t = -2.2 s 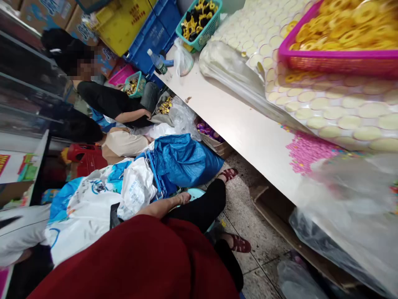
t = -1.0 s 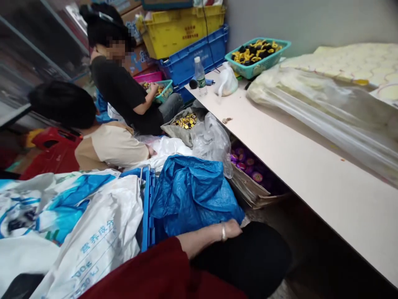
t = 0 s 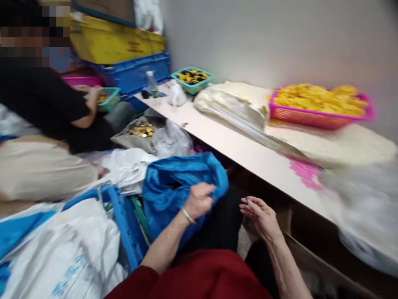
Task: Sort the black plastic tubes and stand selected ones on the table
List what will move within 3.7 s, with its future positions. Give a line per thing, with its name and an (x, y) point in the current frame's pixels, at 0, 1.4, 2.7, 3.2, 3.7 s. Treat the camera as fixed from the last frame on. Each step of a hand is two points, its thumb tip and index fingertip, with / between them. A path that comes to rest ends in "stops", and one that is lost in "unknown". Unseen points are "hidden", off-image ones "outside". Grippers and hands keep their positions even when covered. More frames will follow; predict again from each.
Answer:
blue woven sack: (180, 191) (216, 194) stops
open brown cardboard box: (302, 237) (283, 215) hidden (301, 228) (301, 228)
left hand: (213, 197)/(214, 199) (251, 199)/(250, 197) unknown

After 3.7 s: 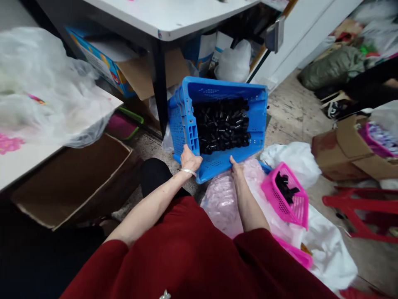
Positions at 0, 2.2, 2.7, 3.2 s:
blue crate of black tubes: (219, 126) (190, 150) stops
open brown cardboard box: (73, 183) (70, 189) (29, 204) outside
pink basket of black tubes: (286, 194) hidden hidden (197, 87)
left hand: (200, 159)/(192, 148) (100, 206)/(97, 201) unknown

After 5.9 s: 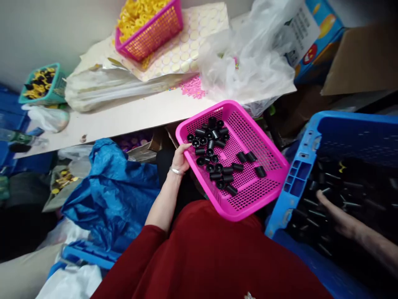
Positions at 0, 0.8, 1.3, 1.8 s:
pink basket of black tubes: (231, 158) (227, 153) (226, 149) (225, 155)
handful of black plastic tubes: hidden hidden (315, 209) (341, 190)
left hand: (193, 141)/(191, 144) (197, 142)/(193, 143) (198, 141)/(195, 144) (200, 145)/(200, 141)
right hand: (310, 188)/(300, 197) (298, 188)/(287, 194) (309, 187)/(297, 194) (353, 158)/(321, 168)

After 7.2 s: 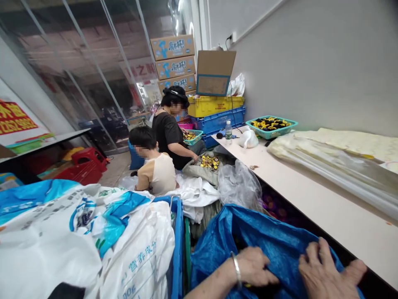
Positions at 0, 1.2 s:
blue woven sack: (274, 253) (268, 281)
left hand: (280, 287)/(270, 268) (263, 274)/(246, 238)
right hand: (304, 266)/(292, 258) (288, 270)/(282, 251)

